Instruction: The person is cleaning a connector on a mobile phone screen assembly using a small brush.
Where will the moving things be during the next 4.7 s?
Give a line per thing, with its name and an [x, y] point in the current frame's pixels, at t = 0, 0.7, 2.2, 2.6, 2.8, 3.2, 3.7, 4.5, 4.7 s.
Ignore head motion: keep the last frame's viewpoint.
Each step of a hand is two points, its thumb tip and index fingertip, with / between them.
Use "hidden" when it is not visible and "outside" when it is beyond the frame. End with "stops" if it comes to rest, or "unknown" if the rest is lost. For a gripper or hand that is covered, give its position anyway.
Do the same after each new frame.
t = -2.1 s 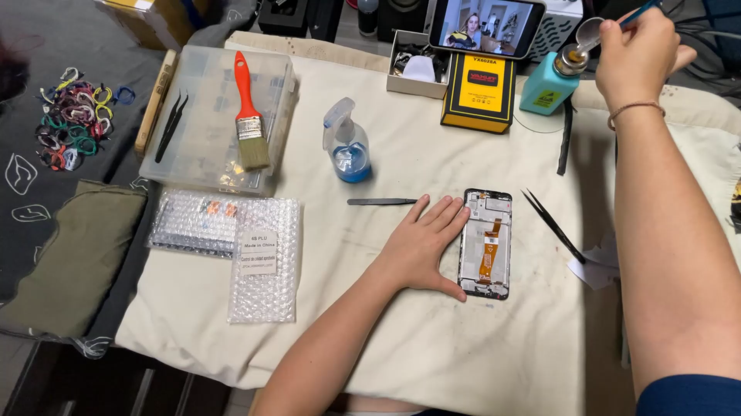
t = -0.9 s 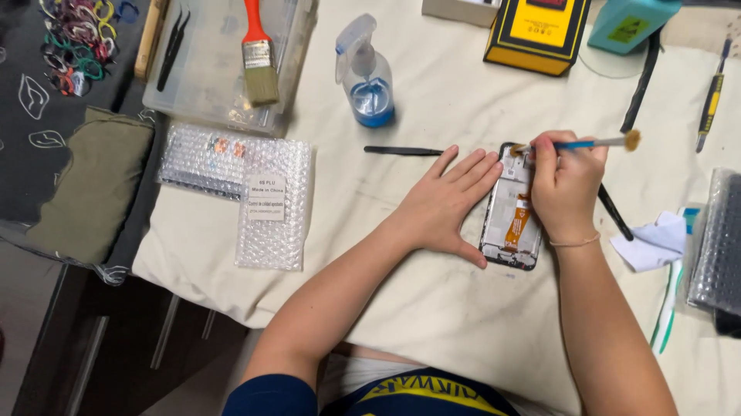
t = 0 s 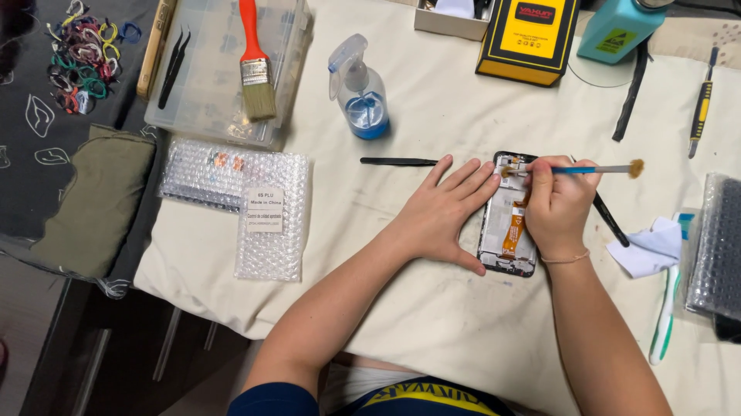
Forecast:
small blue-handled brush: [573, 170] [579, 161] [589, 159] [593, 156] [590, 165] [611, 162] [564, 169] [576, 162] [588, 159]
right hand: [539, 156]/[528, 172] [547, 156]/[537, 174] [555, 157]/[533, 173] [561, 156]/[544, 174] [554, 156]/[530, 174] [578, 155]/[552, 170] [529, 150]/[513, 163] [544, 160]/[524, 180] [556, 160]/[535, 179]

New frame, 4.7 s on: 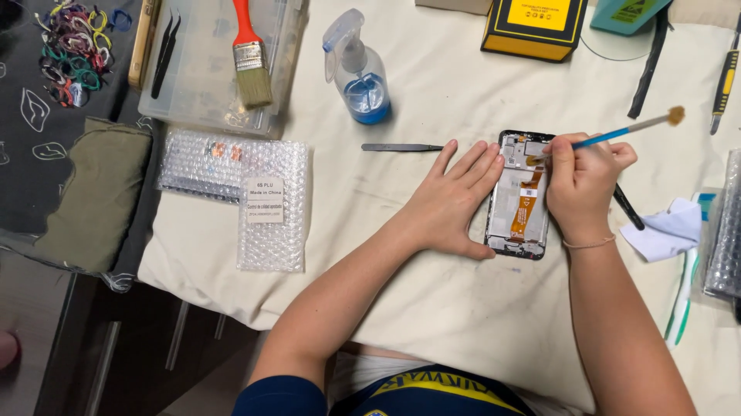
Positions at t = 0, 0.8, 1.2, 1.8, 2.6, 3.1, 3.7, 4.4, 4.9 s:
small blue-handled brush: [602, 138] [601, 147] [614, 150] [636, 145] [643, 135] [627, 135] [595, 154] [579, 157] [564, 169]
right hand: [567, 139]/[544, 160] [566, 144]/[533, 160] [563, 153]/[549, 162] [587, 144]/[564, 158] [588, 138]/[580, 149] [579, 138]/[558, 150] [553, 141]/[532, 152] [537, 149]/[516, 160] [527, 145]/[518, 137]

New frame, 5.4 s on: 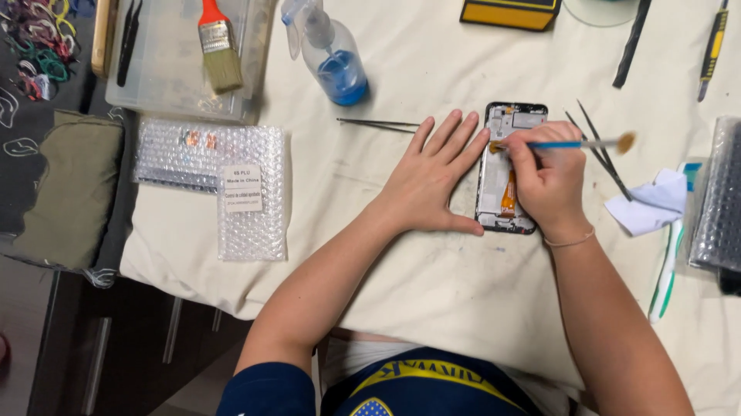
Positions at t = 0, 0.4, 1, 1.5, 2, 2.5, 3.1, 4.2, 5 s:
small blue-handled brush: [558, 144] [546, 133] [553, 122] [597, 113] [562, 122] [598, 122] [602, 130] [597, 178] [596, 166]
right hand: [509, 137]/[507, 143] [502, 132]/[501, 141] [513, 140]/[507, 156] [546, 123]/[532, 142] [521, 136]/[510, 152] [548, 127]/[531, 141] [559, 129]/[539, 139] [555, 173]/[535, 179] [551, 158]/[538, 164]

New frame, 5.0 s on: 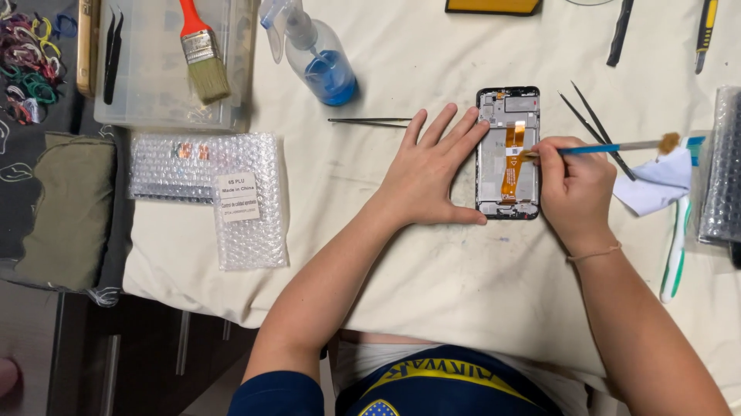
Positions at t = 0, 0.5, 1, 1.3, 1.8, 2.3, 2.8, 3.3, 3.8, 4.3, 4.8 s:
small blue-handled brush: [595, 148] [591, 130] [596, 131] [558, 138] [562, 136] [551, 151] [548, 136] [553, 169] [542, 161] [544, 139] [566, 114]
left hand: [484, 223]/[486, 122] [484, 223]/[487, 123] [485, 224]/[484, 123] [486, 224]/[485, 123] [487, 223]/[483, 123] [486, 227]/[471, 111] [486, 231]/[476, 118] stops
right hand: [548, 143]/[535, 151] [552, 121]/[535, 133] [543, 128]/[528, 138] [513, 135]/[498, 143] [520, 155]/[523, 183] [506, 160]/[492, 175] [502, 133]/[487, 148] [509, 174]/[501, 200] [510, 179]/[516, 204] [497, 143]/[492, 150] [520, 119]/[510, 132]

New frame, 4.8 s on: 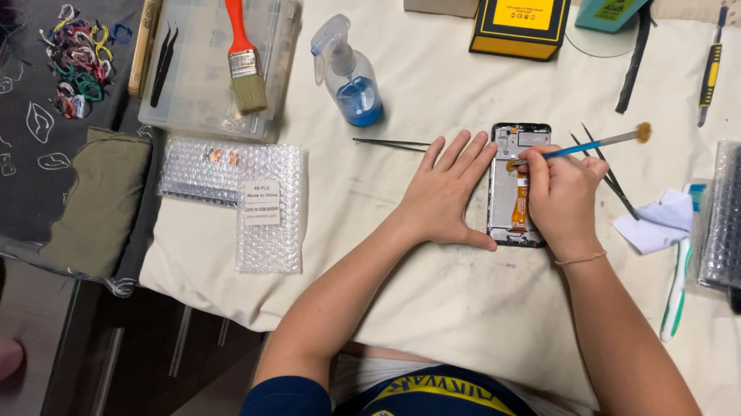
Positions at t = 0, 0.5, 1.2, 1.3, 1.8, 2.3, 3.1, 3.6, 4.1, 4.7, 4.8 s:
small blue-handled brush: [574, 149] [557, 184] [543, 199] [551, 186] [587, 154] [562, 180] [573, 201] [546, 184] [544, 161] [546, 140] [543, 138]
right hand: [532, 150]/[521, 161] [521, 197]/[512, 221] [512, 211]/[504, 226] [513, 195]/[504, 215] [539, 154]/[522, 170] [520, 198]/[518, 231] [521, 203]/[509, 221] [510, 184]/[501, 199] [511, 168]/[503, 179] [513, 148]/[507, 159] [512, 147]/[507, 159]

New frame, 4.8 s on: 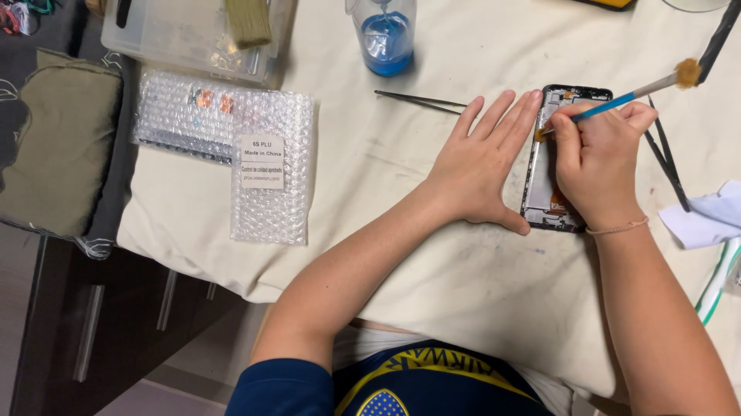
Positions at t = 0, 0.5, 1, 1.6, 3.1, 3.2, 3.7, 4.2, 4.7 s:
small blue-handled brush: [607, 106] [633, 60] [634, 48] [657, 44] outside outside outside [680, 194] [685, 197]
phone screen assembly: [565, 158] [565, 158] [565, 158] [565, 158] [565, 158] [565, 158] [573, 133] [567, 125] [564, 125]
left hand: [526, 237]/[538, 101] [529, 232]/[536, 102] [531, 229]/[539, 109] [529, 230]/[540, 107] [530, 229]/[548, 121] [530, 228]/[548, 121] [552, 211]/[546, 105] [556, 204]/[538, 101] [549, 206]/[538, 104]
right hand: [566, 114]/[556, 128] [582, 84]/[558, 104] [582, 60]/[554, 85] [608, 56]/[580, 67] outside outside outside/[724, 103] [626, 178]/[607, 189] [635, 179]/[615, 184]

